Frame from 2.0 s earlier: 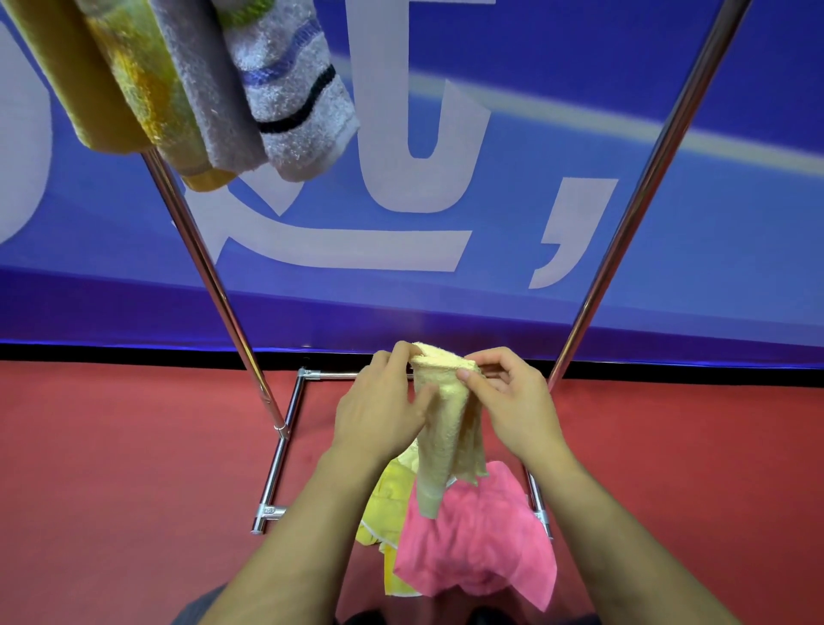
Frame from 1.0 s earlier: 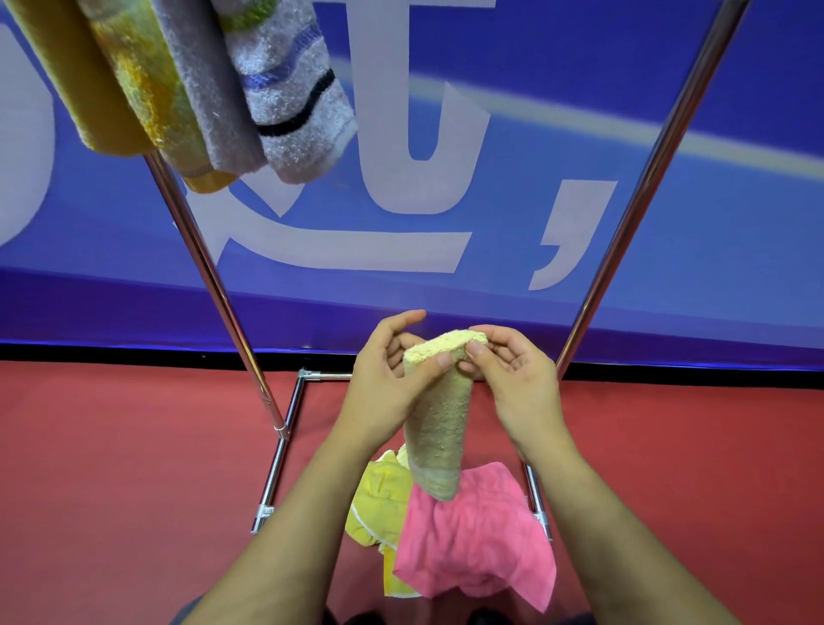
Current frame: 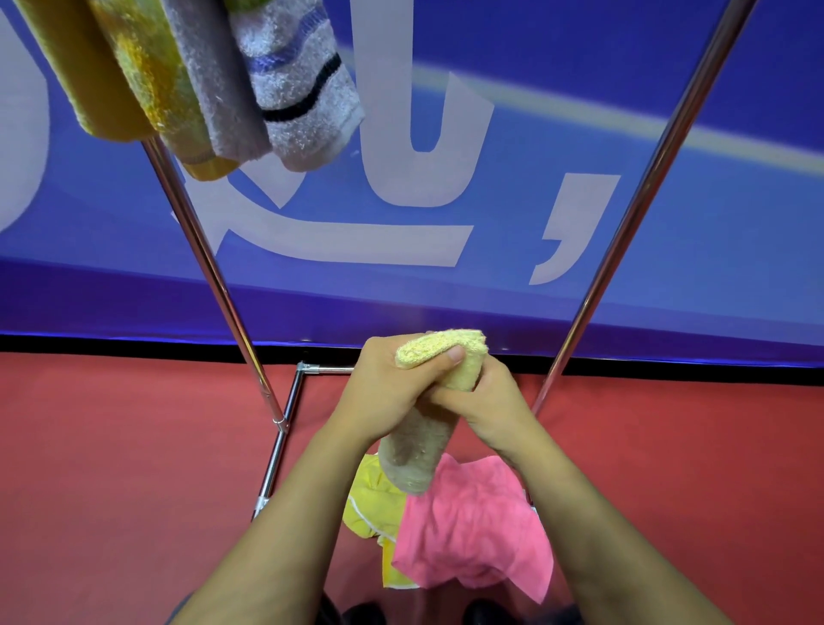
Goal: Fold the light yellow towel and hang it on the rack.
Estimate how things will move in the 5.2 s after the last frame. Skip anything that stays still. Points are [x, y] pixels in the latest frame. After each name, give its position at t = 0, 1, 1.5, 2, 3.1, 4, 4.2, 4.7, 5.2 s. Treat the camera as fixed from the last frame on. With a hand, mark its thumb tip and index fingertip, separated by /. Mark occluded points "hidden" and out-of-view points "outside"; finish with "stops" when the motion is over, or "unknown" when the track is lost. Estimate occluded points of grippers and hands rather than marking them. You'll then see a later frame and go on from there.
light yellow terry towel: [427, 412] [428, 367] [433, 372] [415, 401] [469, 418] [457, 434] [461, 431] [480, 417] [432, 367]
left hand: [455, 351]/[460, 353] [432, 258]/[435, 270] [445, 274]/[444, 293] [385, 288]/[390, 291] [447, 323]/[496, 355] [483, 397]/[486, 389] [489, 410]/[493, 386] [499, 447]/[509, 382] [461, 390]/[439, 344]
right hand: [427, 396]/[427, 352] [412, 482]/[412, 453] [416, 458]/[417, 438] [426, 416]/[421, 425] [495, 352]/[483, 312] [472, 362]/[466, 358] [476, 348]/[474, 345] [497, 335]/[494, 331] [451, 352]/[452, 344]

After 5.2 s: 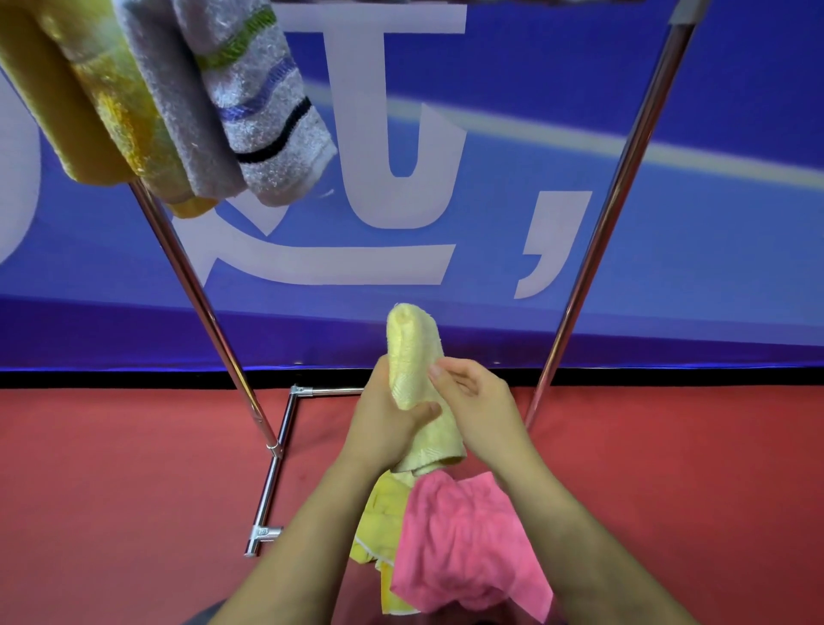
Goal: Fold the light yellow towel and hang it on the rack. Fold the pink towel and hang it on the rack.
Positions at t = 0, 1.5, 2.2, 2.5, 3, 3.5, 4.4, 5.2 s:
light yellow terry towel: [420, 384] [394, 65] [361, 95] [366, 115] [346, 130] stops
pink towel: [470, 544] [470, 544] [470, 544] [470, 544] [470, 544] [470, 544] [439, 468] [475, 509]
left hand: [443, 406]/[421, 362] outside [296, 16]/[338, 31] [328, 142]/[347, 130] [404, 412]/[400, 401] [424, 498]/[403, 505] [445, 381]/[438, 395] [531, 513]/[509, 510]
right hand: [431, 369]/[433, 361] outside [371, 38]/[354, 36] [406, 141]/[404, 118] [454, 438]/[455, 415] [451, 520]/[453, 492] [453, 417]/[451, 395] [511, 208]/[468, 274]

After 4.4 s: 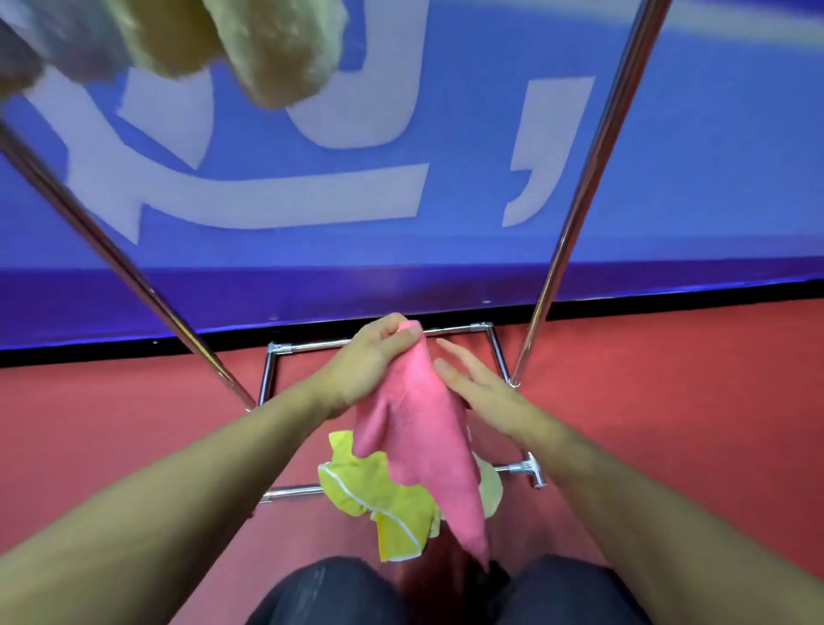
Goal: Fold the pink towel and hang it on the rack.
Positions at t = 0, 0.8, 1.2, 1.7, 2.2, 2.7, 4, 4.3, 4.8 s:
pink towel: [422, 425] [456, 520] [533, 505] [486, 496] [477, 408] [399, 307] [383, 340] [387, 344] [399, 361]
left hand: [420, 330]/[413, 347] [529, 551]/[498, 501] [562, 344]/[597, 395] [406, 210]/[557, 321] [320, 292]/[361, 268] [110, 232]/[103, 179] [107, 242]/[115, 195] [139, 256]/[147, 233] [195, 348]/[183, 332]
right hand: [434, 370]/[431, 345] outside/[409, 154] [589, 35]/[529, 137] [439, 335]/[455, 228] [570, 190]/[526, 175] [665, 176]/[644, 183] [580, 282]/[576, 252] [575, 279]/[590, 296] [574, 254]/[597, 288]

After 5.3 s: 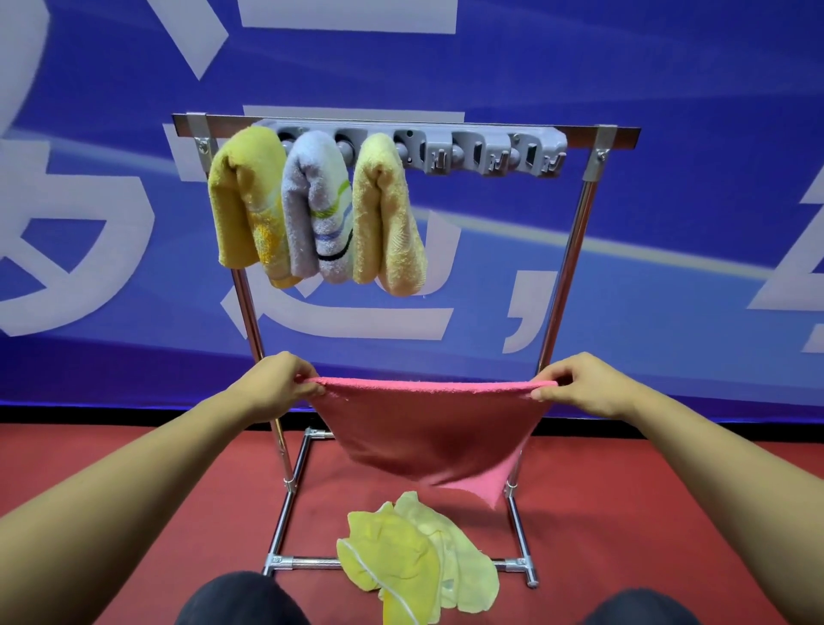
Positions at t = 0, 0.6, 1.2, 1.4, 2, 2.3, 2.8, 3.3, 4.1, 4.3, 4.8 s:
pink towel: [431, 428] [423, 420] [415, 455] [424, 459] [440, 446] [431, 446] [428, 439] [422, 442] [434, 450] [432, 453] [429, 444]
left hand: [323, 386]/[319, 394] [331, 362]/[332, 366] [331, 386]/[327, 421] [353, 408]/[361, 417] [364, 417]/[355, 399] [351, 406]/[350, 401] [342, 388]/[346, 400] [329, 385]/[333, 387] [379, 382]/[383, 391] [401, 383]/[407, 391] [427, 382]/[430, 386]
right hand: [532, 394]/[531, 396] [527, 384]/[530, 397] [513, 411]/[515, 419] [517, 409]/[517, 417] [520, 407]/[520, 416] [522, 409]/[520, 413] [518, 409]/[517, 415] [522, 409]/[525, 407] [472, 388]/[473, 389] [452, 387]/[452, 390] [436, 384]/[433, 386]

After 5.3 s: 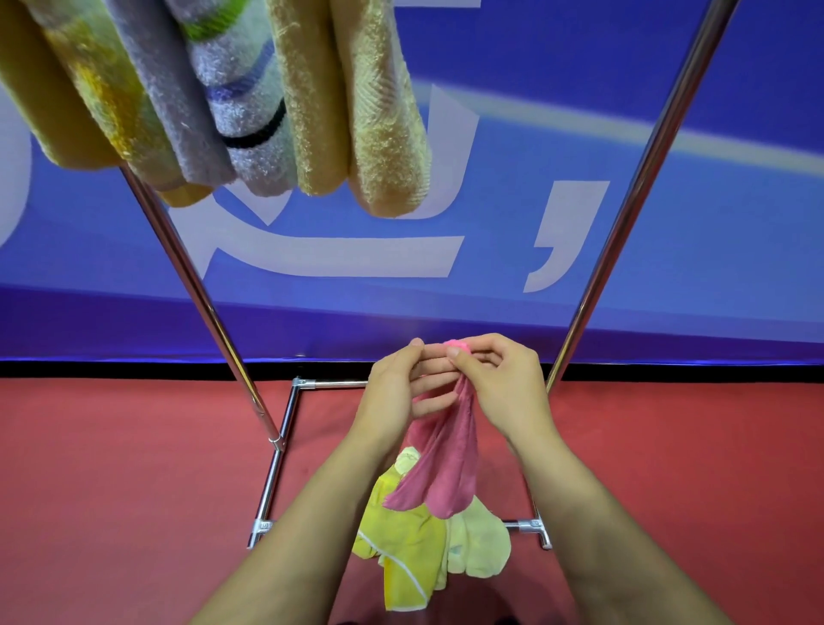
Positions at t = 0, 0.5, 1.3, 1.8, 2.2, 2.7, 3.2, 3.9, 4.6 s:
pink towel: [444, 445] [454, 398] [471, 404] [452, 409] [460, 409] [485, 425] [484, 430] [451, 448] [440, 450]
left hand: [422, 344]/[457, 352] [428, 396]/[426, 365] [423, 390]/[398, 389] [419, 367]/[405, 358] [419, 375]/[415, 375] [449, 447]/[484, 398] [453, 466]/[483, 409] [436, 416]/[427, 378] [433, 413]/[422, 377]
right hand: [453, 350]/[455, 348] [480, 333]/[475, 333] [520, 336]/[512, 337] [526, 332]/[518, 332] [525, 335]/[522, 332] [514, 348]/[508, 350] [505, 354]/[500, 354] [456, 388]/[453, 383] [438, 407]/[431, 399]

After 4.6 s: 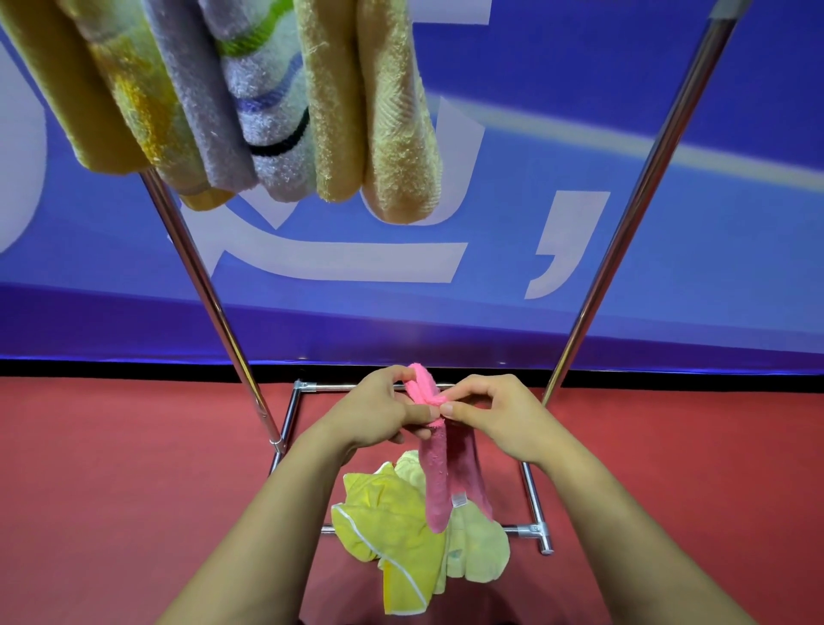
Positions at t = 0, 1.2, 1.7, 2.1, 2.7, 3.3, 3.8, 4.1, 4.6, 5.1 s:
pink towel: [445, 451] [449, 430] [436, 422] [446, 416] [437, 423] [430, 394] [436, 391] [422, 404] [424, 447] [454, 463]
left hand: [439, 414]/[427, 380] [435, 373]/[414, 373] [452, 372]/[434, 321] [458, 352]/[467, 329] [456, 345]/[466, 330] [438, 276]/[444, 272] [452, 298]/[460, 294] [407, 293]/[411, 298] [380, 351]/[381, 352] [431, 332]/[478, 378]
right hand: [444, 408]/[437, 401] [462, 373]/[461, 358] [469, 353]/[460, 339] [466, 349]/[464, 318] [420, 417]/[425, 397] [416, 489]/[420, 472] [416, 453]/[419, 436] [427, 434]/[422, 431] [430, 431]/[417, 419] [467, 397]/[460, 338]

